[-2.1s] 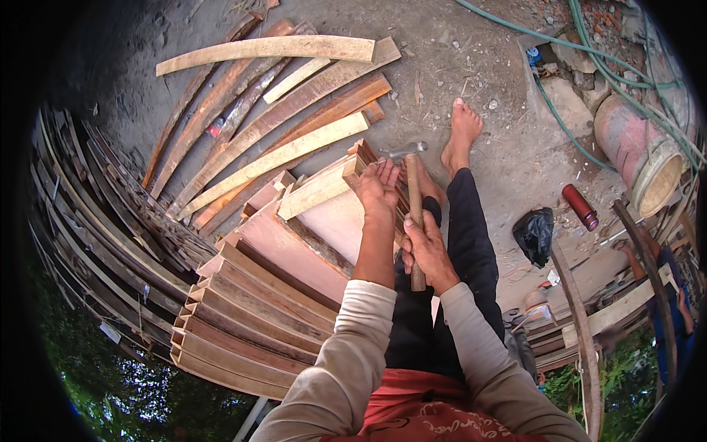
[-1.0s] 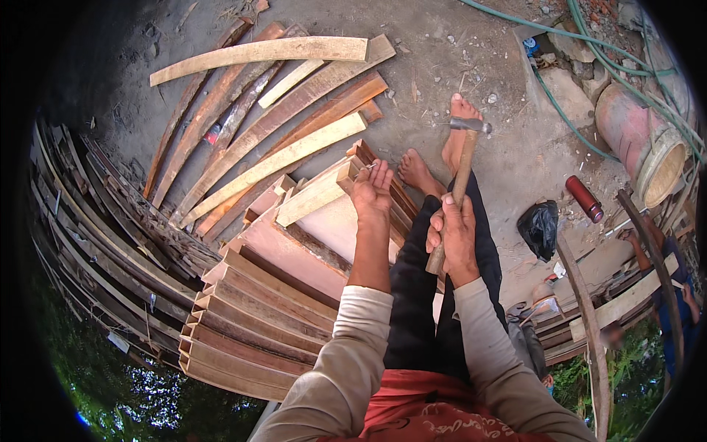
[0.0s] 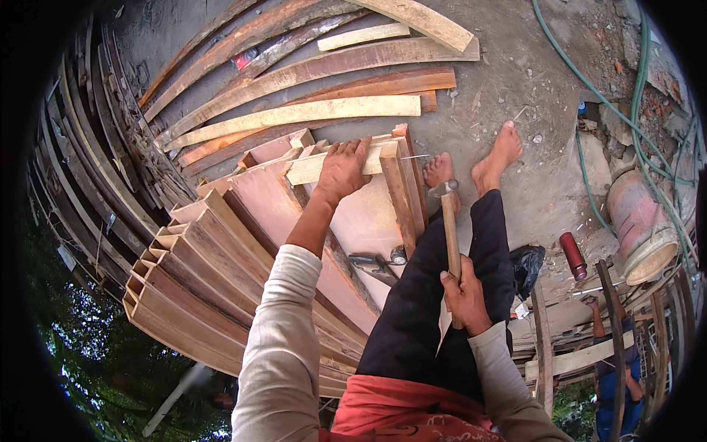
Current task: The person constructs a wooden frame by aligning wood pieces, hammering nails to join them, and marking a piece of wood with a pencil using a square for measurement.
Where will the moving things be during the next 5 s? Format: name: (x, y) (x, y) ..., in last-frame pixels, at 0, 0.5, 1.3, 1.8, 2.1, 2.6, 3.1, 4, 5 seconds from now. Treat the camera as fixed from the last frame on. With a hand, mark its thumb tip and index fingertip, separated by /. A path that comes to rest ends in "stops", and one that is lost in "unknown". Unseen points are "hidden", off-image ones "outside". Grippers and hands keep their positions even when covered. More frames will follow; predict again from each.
hammer with wooden handle: (452, 241) (402, 222) (400, 221) (504, 225) (448, 212) (449, 217) (500, 223) (495, 228) (581, 243)
right hand: (445, 273)/(450, 255) (434, 255)/(421, 226) (420, 256)/(416, 226) (489, 242)/(477, 237) (443, 228)/(439, 236) (444, 235)/(442, 237) (489, 246)/(485, 249) (479, 248)/(476, 252) (557, 232)/(545, 232)

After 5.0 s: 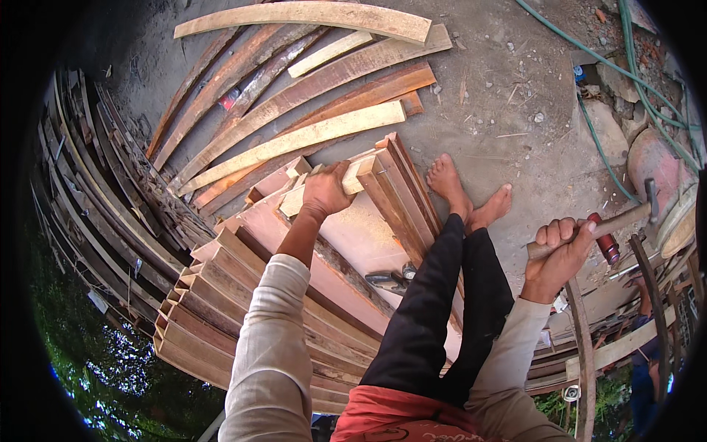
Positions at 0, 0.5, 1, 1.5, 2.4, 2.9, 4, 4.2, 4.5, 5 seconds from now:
hammer with wooden handle: (602, 228) (492, 220) (414, 232) (482, 240) (503, 271) (482, 286) (511, 254) (509, 251) (513, 249) (523, 228)
short pale wood block: (330, 53) (330, 53) (330, 53) (330, 53) (330, 53) (330, 53) (316, 50) (289, 8) stops
long pale wood plank: (304, 12) (304, 12) (304, 12) (304, 12) (304, 12) (304, 12) (304, 12) (241, 38) (265, 29) (275, 17)
left hand: (352, 191)/(346, 160) (353, 193)/(345, 163) (354, 196)/(346, 168) (355, 188)/(349, 162) (498, 279)/(502, 255) (457, 273)/(466, 258) (498, 235)/(506, 219) (494, 232)/(503, 217) (494, 229)/(506, 211) (496, 210)/(503, 191)
right hand: (573, 220)/(559, 222) (491, 214)/(487, 220) (437, 243)/(438, 253) (469, 276)/(471, 282) (522, 319)/(529, 307) (482, 213)/(485, 184) (342, 32)/(332, 21) outside outside outside

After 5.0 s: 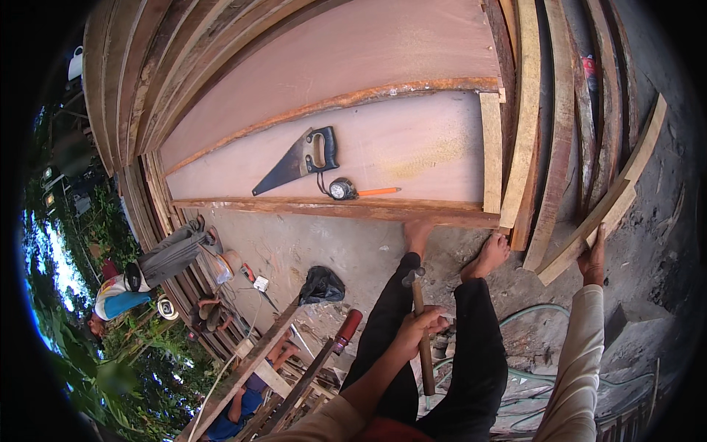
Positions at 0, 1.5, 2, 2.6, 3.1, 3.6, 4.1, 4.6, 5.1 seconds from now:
hammer with wooden handle: (422, 329) (363, 343) (314, 265) (321, 224) (349, 227) (484, 249) (320, 281) (306, 287) (285, 295)
wooden frame with plywood panel: (331, 155) (331, 155) (331, 155) (364, 163) (372, 155) (435, 161) (457, 259) stops
short pale wood block: (611, 215) (285, 105) (278, 65) stops
long pale wood plank: (613, 193) (371, 77) (354, 48) stops
left hand: (436, 311)/(443, 310) (360, 320)/(371, 321) (316, 253)/(320, 241) (331, 219)/(327, 200) (360, 220)/(359, 207) (488, 266)/(491, 243) (328, 297)/(328, 289) (305, 314)/(302, 307) (314, 326)/(308, 314)
right hand: (603, 224)/(590, 221) (274, 130)/(299, 129) (388, 229)/(381, 206) (401, 213)/(402, 205) (443, 218)/(440, 207) (578, 247)/(582, 224) (452, 379)/(454, 371) (509, 259)/(515, 250) (443, 410)/(440, 398)

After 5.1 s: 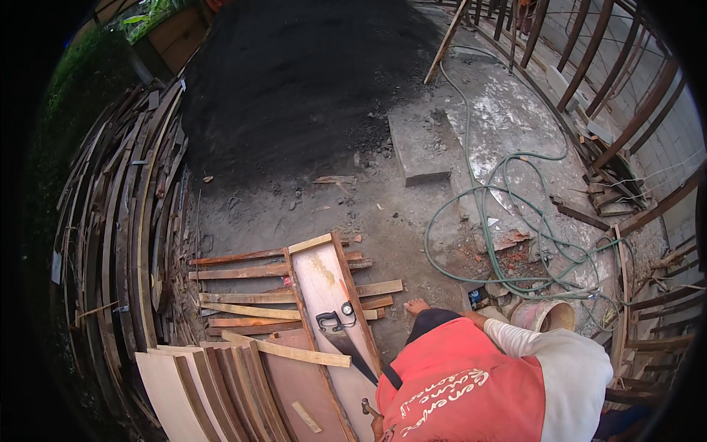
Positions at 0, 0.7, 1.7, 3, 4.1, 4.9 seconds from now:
hammer with wooden handle: (372, 413) hidden hidden (459, 166) (495, 128) (518, 108)
left hand: (387, 402)/(388, 405) (363, 377)/(362, 381) (374, 304)/(372, 309) (459, 160)/(460, 163) (499, 130)/(496, 133) (524, 116)/(522, 116)
right hand: (453, 315)/(449, 319) (457, 344)/(455, 340) (461, 331)/(456, 332) (513, 252)/(512, 257) (565, 171)/(564, 174) (570, 158)/(570, 164)

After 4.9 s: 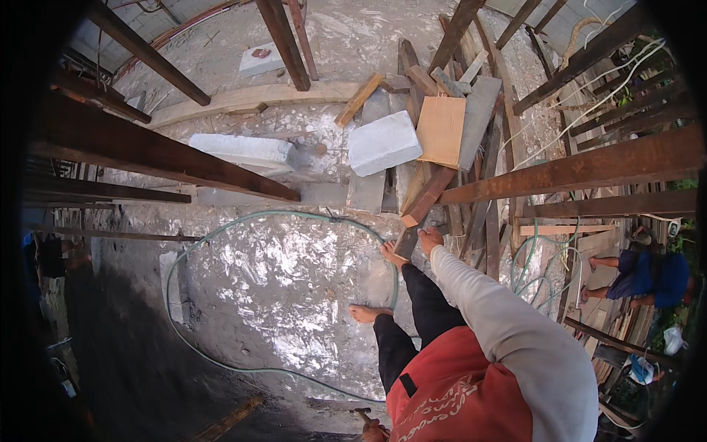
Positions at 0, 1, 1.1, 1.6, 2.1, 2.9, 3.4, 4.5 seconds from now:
hammer with wooden handle: (367, 421) hidden hidden (445, 377) (467, 371) (444, 424) (418, 417) hidden
flat grey board: (478, 116) (479, 112) (474, 112) (438, 143) (362, 377) (335, 436) outside outside
left hand: (377, 411)/(377, 413) (404, 366)/(406, 369) (414, 377)/(416, 379) (446, 372)/(447, 373) (456, 374)/(459, 369) (437, 427)/(439, 424) (417, 416)/(419, 414) (426, 441)/(428, 439)
right hand: (418, 230)/(424, 230) (468, 136)/(475, 143) (479, 120)/(482, 125) (445, 137)/(442, 140) (373, 361)/(379, 359) outside outside outside

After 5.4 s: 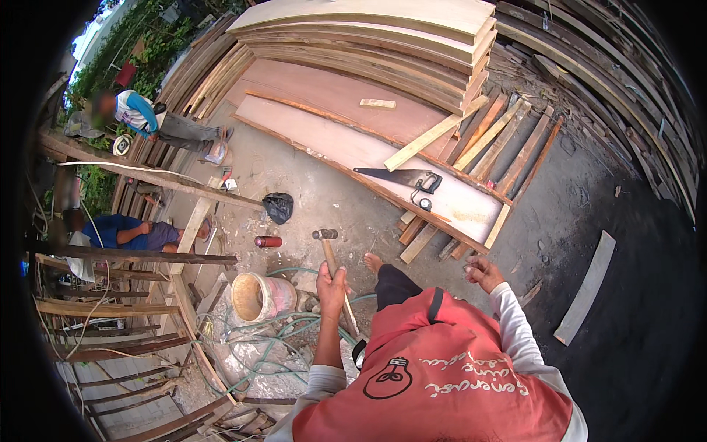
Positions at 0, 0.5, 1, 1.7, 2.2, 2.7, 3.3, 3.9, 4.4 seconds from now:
hammer with wooden handle: (335, 276) (350, 165) (363, 182) (339, 193) (330, 187) (325, 179) (389, 211) (383, 210) (403, 210)
wooden frame with plywood panel: (370, 164) (370, 164) (370, 164) (370, 164) (372, 158) (387, 165) (419, 179) (405, 176) (427, 180)
left hand: (342, 269)/(338, 269) (353, 161)/(353, 164) (291, 175)/(291, 176) (291, 143)/(296, 135) (327, 128)/(340, 117) (335, 130)/(340, 125) (387, 148)/(392, 143) (353, 140)/(366, 128) (366, 138)/(372, 132)
right hand: (467, 270)/(466, 261) (347, 210)/(352, 202) (357, 172)/(355, 176) (344, 185)/(341, 189) (337, 180)/(334, 183) (342, 177)/(339, 179) (394, 204)/(395, 208) (391, 202)/(388, 204) (424, 214)/(421, 216)

